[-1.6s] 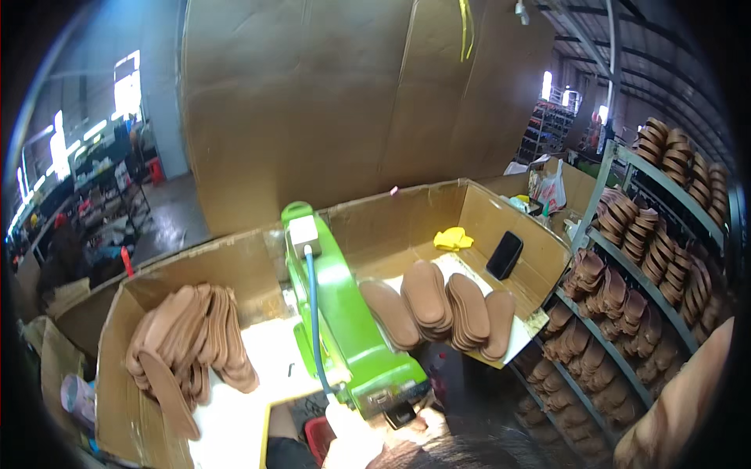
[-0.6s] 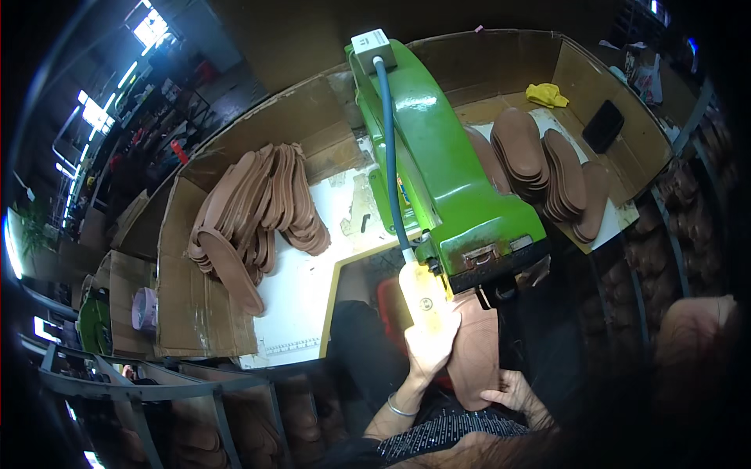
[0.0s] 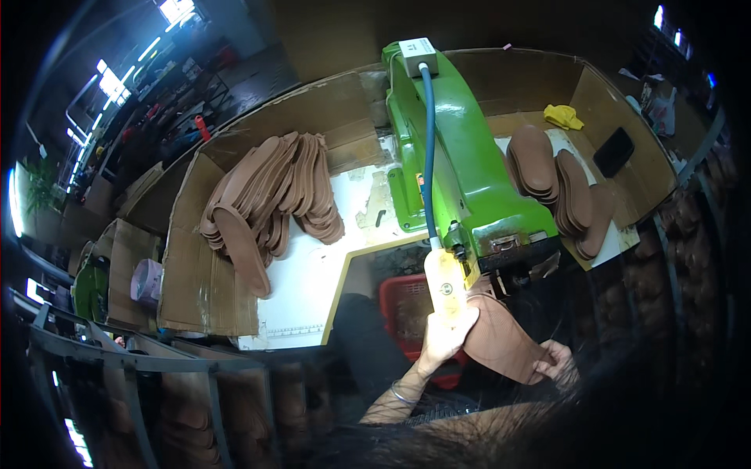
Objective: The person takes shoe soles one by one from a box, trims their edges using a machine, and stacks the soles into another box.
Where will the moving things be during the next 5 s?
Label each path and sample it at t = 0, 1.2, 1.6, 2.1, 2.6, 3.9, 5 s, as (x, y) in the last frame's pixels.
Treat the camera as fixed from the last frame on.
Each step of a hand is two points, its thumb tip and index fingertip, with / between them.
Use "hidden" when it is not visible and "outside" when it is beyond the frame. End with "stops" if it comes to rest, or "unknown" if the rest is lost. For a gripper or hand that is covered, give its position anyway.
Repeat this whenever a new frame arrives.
brown shoe sole: (502, 341) (431, 327) (476, 321) (429, 337) (454, 333) (505, 332) (603, 221)
left hand: (472, 311)/(468, 304) (395, 328)/(386, 315) (453, 312)/(437, 304) (413, 339)/(390, 336) (460, 317)/(451, 291) (465, 327)/(460, 306) (368, 429)/(402, 427)
right hand: (535, 364)/(535, 355) (491, 305)/(490, 293) (520, 289)/(517, 281) (469, 307)/(470, 299) (492, 308)/(493, 303) (552, 327)/(556, 320) (604, 225)/(613, 219)

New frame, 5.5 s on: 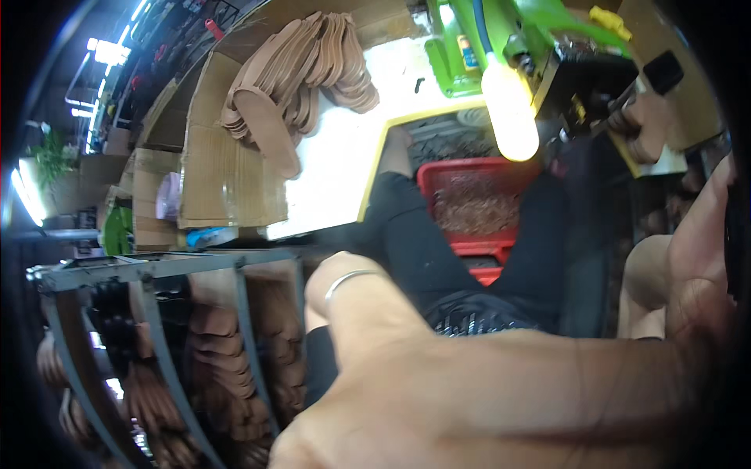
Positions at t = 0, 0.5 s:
right hand: (680, 332)/(701, 141) (657, 351)/(701, 118)

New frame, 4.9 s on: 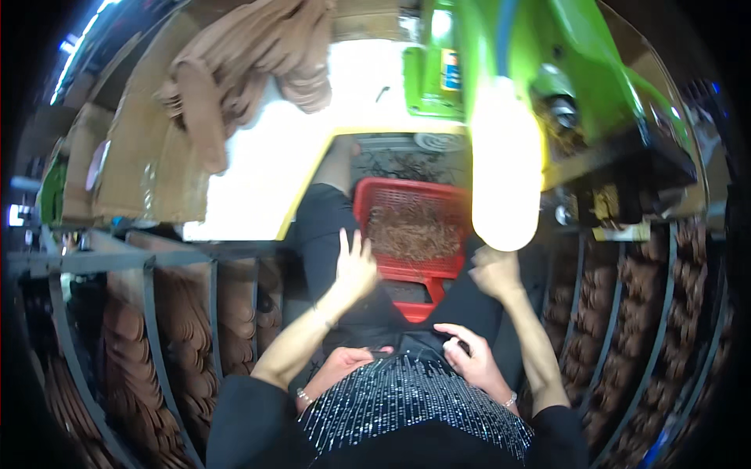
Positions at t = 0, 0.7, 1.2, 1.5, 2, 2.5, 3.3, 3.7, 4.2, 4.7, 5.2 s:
brown shoe sole: (202, 115) (197, 109) (372, 215) (476, 258) (493, 274) (510, 293) (369, 249) (483, 256) (464, 263) (482, 251) (472, 262)
left hand: (382, 276)/(376, 264) (225, 148)/(203, 140) (319, 254)/(320, 198) (427, 281)/(436, 221) (493, 242)/(488, 222) (479, 245)/(478, 232) (474, 266)/(478, 235) (418, 242)/(421, 220) (404, 250)/(403, 225) (444, 221)/(428, 200) (408, 256)/(394, 242)
right hand: (447, 346)/(439, 333) (414, 356)/(409, 327) (480, 250)/(466, 241) (449, 305)/(442, 285) (449, 337)/(449, 333) (521, 329)/(525, 311) (477, 324)/(478, 319) (439, 343)/(448, 338) (454, 328)/(461, 317) (503, 289)/(506, 273) (495, 237)/(510, 211)

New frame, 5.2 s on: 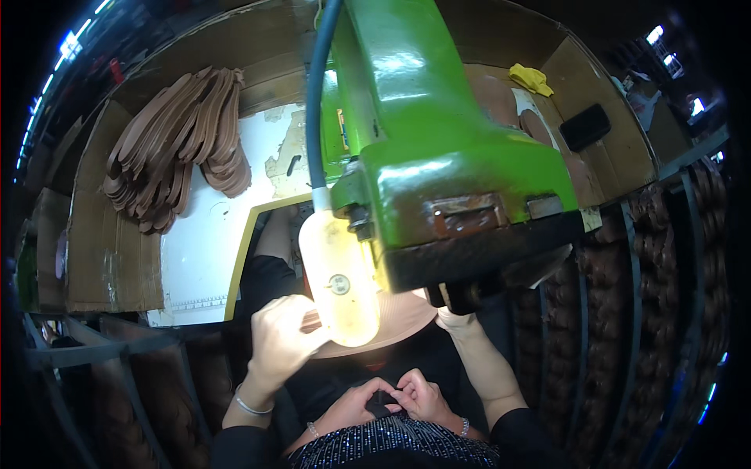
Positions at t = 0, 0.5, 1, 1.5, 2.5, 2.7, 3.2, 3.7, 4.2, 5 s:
brown shoe sole: (387, 322) (393, 314) (368, 344) (374, 339) (428, 318) (435, 322) (434, 323) (437, 314) (360, 318) (372, 329)
left hand: (332, 324)/(316, 314) (362, 298)/(347, 278) (330, 324)/(311, 323) (390, 296)/(386, 280) (401, 296)/(396, 281) (385, 304)/(380, 283) (398, 300)/(394, 286) (374, 314)/(370, 293) (305, 325)/(293, 310) (321, 298)/(312, 285)
right hand: (418, 284)/(427, 256) (453, 292)/(459, 253) (400, 295)/(406, 287) (398, 305)/(408, 271) (440, 367)/(438, 344) (469, 357)/(469, 336) (468, 348)/(470, 333) (520, 291)/(521, 276) (459, 281)/(463, 252) (426, 291)/(434, 274)

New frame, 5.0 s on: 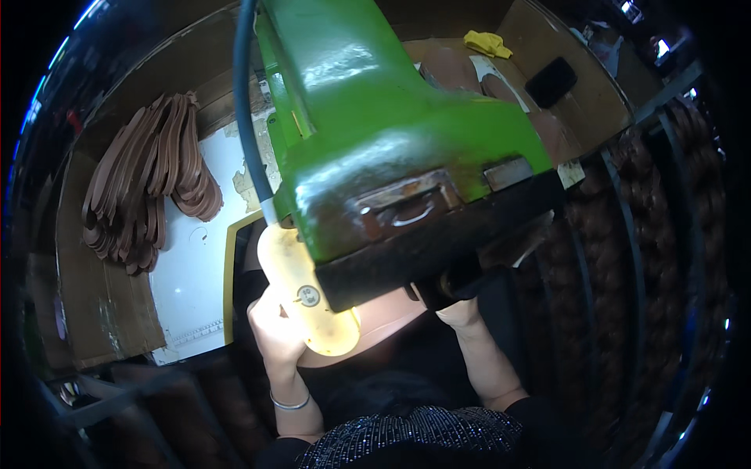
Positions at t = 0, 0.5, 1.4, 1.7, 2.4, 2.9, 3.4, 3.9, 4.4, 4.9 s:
brown shoe sole: (366, 325) (375, 316) (413, 331) (450, 295) (461, 70) stops
brown shoe sole: hidden hidden hidden hidden hidden hidden (116, 159) (151, 255) (423, 322) (427, 328)
left hand: (313, 303)/(301, 292) (381, 306)/(369, 290) (378, 299)/(375, 290) (362, 301)/(356, 297) (427, 138)/(427, 136) (176, 207)/(164, 204) (135, 174)/(122, 186) (159, 324)/(146, 331) (407, 323)/(389, 283) (390, 302)/(387, 295)
right hand: (415, 276)/(420, 257) (385, 287)/(398, 264) (439, 355)/(440, 341) (501, 274)/(506, 261) (515, 216)/(509, 212) (446, 243)/(444, 243) (406, 303)/(408, 297) (391, 318)/(387, 316) (457, 345)/(467, 302) (459, 364)/(456, 327)

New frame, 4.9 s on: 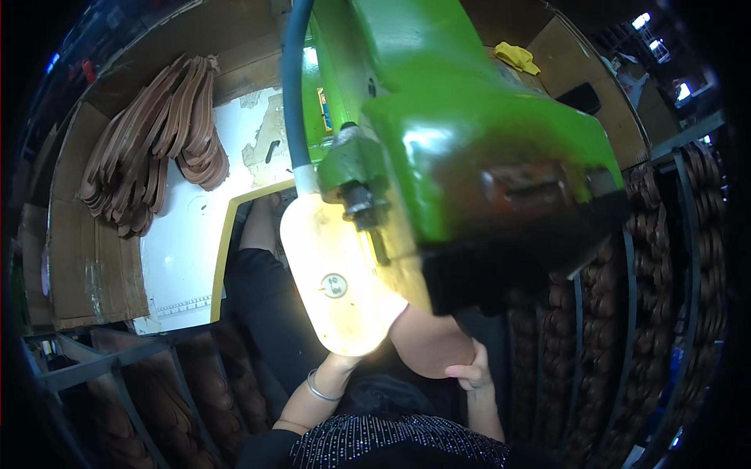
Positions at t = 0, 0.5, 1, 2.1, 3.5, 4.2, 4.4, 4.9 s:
brown shoe sole: (425, 331) (438, 304) (366, 304) (386, 305) (382, 333) (445, 330) (411, 319) (341, 307)
left hand: (394, 300)/(391, 291) (388, 319)/(391, 277) (309, 310)/(304, 294) (316, 299)/(313, 282) (372, 316)/(366, 284) (374, 306)/(363, 283) (354, 309)/(351, 284) (290, 309)/(278, 300)
right hand: (450, 371)/(452, 334) (541, 259)/(541, 236) (482, 255)/(479, 251) (477, 255)/(477, 234) (395, 273)/(413, 245) (507, 323)/(502, 316) (514, 280)/(508, 269) (474, 254)/(472, 236)

